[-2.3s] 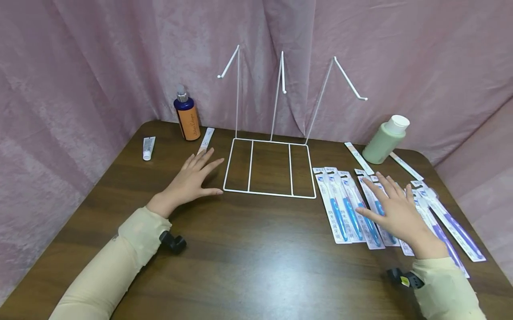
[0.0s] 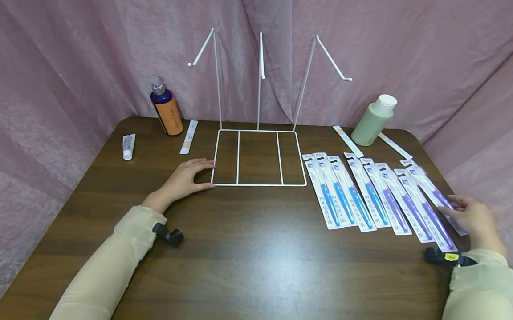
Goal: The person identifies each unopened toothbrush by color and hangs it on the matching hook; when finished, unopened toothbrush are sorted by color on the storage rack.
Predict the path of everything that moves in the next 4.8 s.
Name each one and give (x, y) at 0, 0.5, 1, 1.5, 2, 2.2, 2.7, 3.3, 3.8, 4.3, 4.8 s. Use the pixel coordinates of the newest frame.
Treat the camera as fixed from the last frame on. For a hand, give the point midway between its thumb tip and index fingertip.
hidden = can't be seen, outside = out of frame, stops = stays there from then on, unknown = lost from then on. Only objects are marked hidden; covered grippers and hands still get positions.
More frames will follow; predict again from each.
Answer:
packaged purple toothbrush: (434, 197) (438, 197) (450, 184) (443, 149) (413, 129) (400, 126) (372, 125) (347, 126) (333, 111) (323, 96) (317, 88)
right hand: (440, 203) (445, 204) (453, 192) (447, 161) (414, 146) (400, 144) (373, 142) (353, 142) (334, 130) (322, 115) (314, 107)

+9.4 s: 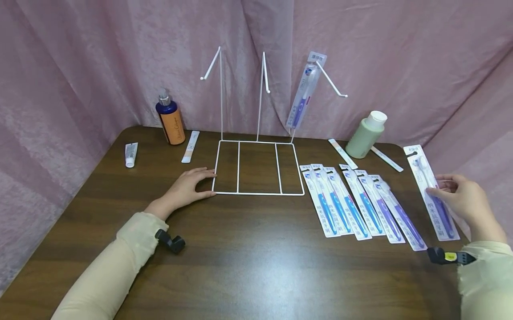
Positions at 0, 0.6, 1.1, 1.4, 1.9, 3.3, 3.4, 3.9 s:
packaged purple toothbrush: (431, 193) (405, 157) (380, 135) (364, 132) (350, 135) (316, 108) (314, 106) hidden
right hand: (426, 184) (406, 152) (381, 134) (366, 132) (352, 133) (317, 109) (316, 107) unknown

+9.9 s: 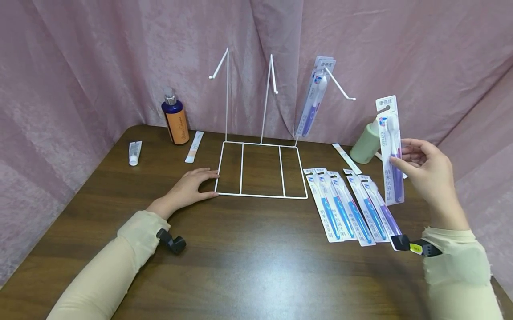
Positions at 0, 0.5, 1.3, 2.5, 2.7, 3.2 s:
packaged purple toothbrush: (390, 150) (369, 137) (345, 135) (320, 108) (318, 106) hidden
right hand: (391, 151) (372, 140) (345, 138) (319, 114) (318, 112) unknown

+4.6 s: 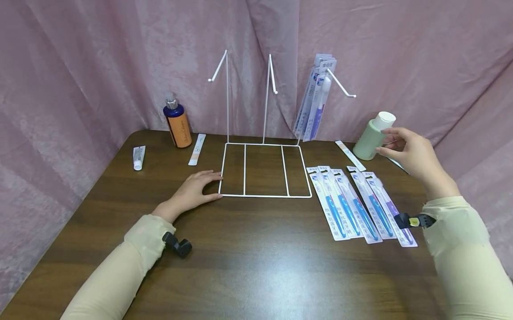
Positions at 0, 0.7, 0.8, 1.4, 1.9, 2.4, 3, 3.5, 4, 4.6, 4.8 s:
packaged purple toothbrush: (392, 210) (392, 210) (392, 210) (392, 210) (391, 211) (392, 211) (391, 211) (399, 199) (399, 167) (375, 134) (368, 133)
right hand: (375, 141) (390, 173) (390, 176) (384, 196) (382, 204) (384, 203) (386, 204) (395, 193) (398, 164) (377, 137) (371, 137)

